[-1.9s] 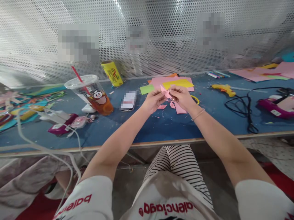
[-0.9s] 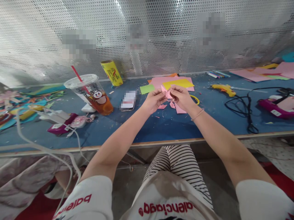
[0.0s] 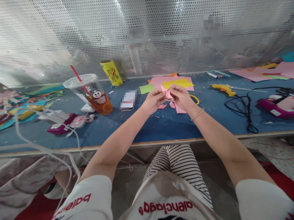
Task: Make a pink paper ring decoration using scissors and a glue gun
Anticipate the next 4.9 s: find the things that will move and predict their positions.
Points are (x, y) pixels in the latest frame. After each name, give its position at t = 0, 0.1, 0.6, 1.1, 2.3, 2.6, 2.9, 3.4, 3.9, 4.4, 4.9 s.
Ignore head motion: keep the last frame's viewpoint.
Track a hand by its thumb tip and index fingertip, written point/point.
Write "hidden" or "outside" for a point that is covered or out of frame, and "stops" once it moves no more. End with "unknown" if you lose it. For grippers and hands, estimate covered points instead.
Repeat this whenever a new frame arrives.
folded pink paper petal: (166, 92) (166, 92) (166, 92) (166, 93) (165, 91) (165, 91) (165, 91) (165, 90) (164, 90) (163, 89) (162, 88)
right hand: (170, 90)/(171, 93) (170, 90)/(171, 93) (169, 90)/(171, 93) (169, 91)/(170, 92) (169, 95)/(169, 94) (169, 94)/(169, 94) (170, 94)/(168, 94) (170, 94)/(169, 95) (170, 94)/(168, 95) (171, 96)/(165, 96) (171, 97)/(165, 97)

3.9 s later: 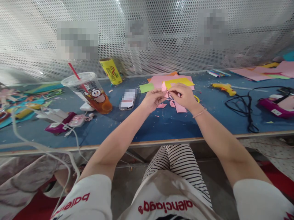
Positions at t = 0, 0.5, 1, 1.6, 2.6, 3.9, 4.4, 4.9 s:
folded pink paper petal: (164, 89) (163, 88) (162, 87) (162, 86) (169, 90) (150, 105) (150, 106) (150, 107)
left hand: (166, 92)/(165, 92) (165, 91)/(163, 91) (165, 91)/(162, 91) (166, 91)/(164, 91) (168, 95)/(167, 94) (151, 98)/(153, 97) (150, 106)/(153, 105) (152, 98)/(151, 98)
right hand: (171, 93)/(168, 94) (171, 95)/(165, 95) (171, 96)/(165, 96) (171, 91)/(170, 94) (172, 95)/(176, 99) (169, 95)/(171, 101) (163, 106)/(163, 102) (166, 98)/(165, 101)

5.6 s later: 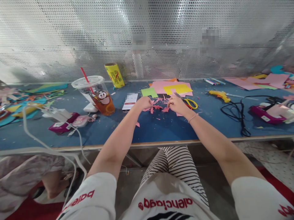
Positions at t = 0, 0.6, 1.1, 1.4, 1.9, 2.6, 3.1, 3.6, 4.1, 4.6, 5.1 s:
folded pink paper petal: (152, 102) (158, 98) (165, 95) (168, 95) (165, 94) (164, 93) (163, 93) (165, 95) (167, 96) stops
left hand: (150, 107)/(152, 108) (156, 97)/(159, 98) (167, 96)/(165, 93) (167, 94)/(167, 97) (166, 97)/(164, 95) (167, 95)/(166, 94) (166, 94)/(165, 96) (165, 97)/(166, 96) (169, 98)/(168, 97) stops
right hand: (171, 105)/(167, 108) (166, 102)/(164, 99) (168, 98)/(167, 97) (172, 96)/(168, 94) (170, 99)/(167, 92) (170, 96)/(166, 92) (170, 96)/(165, 92) (169, 98)/(165, 96) (170, 95)/(169, 95) stops

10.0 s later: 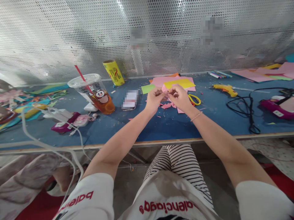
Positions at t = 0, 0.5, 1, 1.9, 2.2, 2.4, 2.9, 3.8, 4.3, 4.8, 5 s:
right hand: (168, 94)/(170, 94) (169, 92)/(171, 93) (169, 92)/(172, 94) (172, 89)/(173, 94) (169, 94)/(173, 99) (169, 94)/(173, 99) (170, 90)/(171, 96) (170, 91)/(169, 94) stops

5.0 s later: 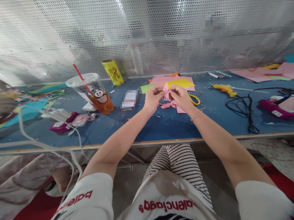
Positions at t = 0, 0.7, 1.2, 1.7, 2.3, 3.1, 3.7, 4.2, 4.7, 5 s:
left hand: (166, 92)/(164, 87) (168, 91)/(166, 92) (169, 92)/(167, 94) (166, 92)/(166, 93) (166, 93)/(165, 93) (166, 92)/(164, 93) (165, 92)/(163, 93) (169, 95)/(167, 95) stops
right hand: (169, 91)/(170, 93) (171, 93)/(171, 92) (171, 94)/(170, 95) (171, 94)/(168, 94) (171, 94)/(168, 95) (172, 96)/(166, 95) (173, 98)/(167, 96) (168, 94)/(172, 99) (169, 95)/(174, 99) (170, 92)/(173, 98)

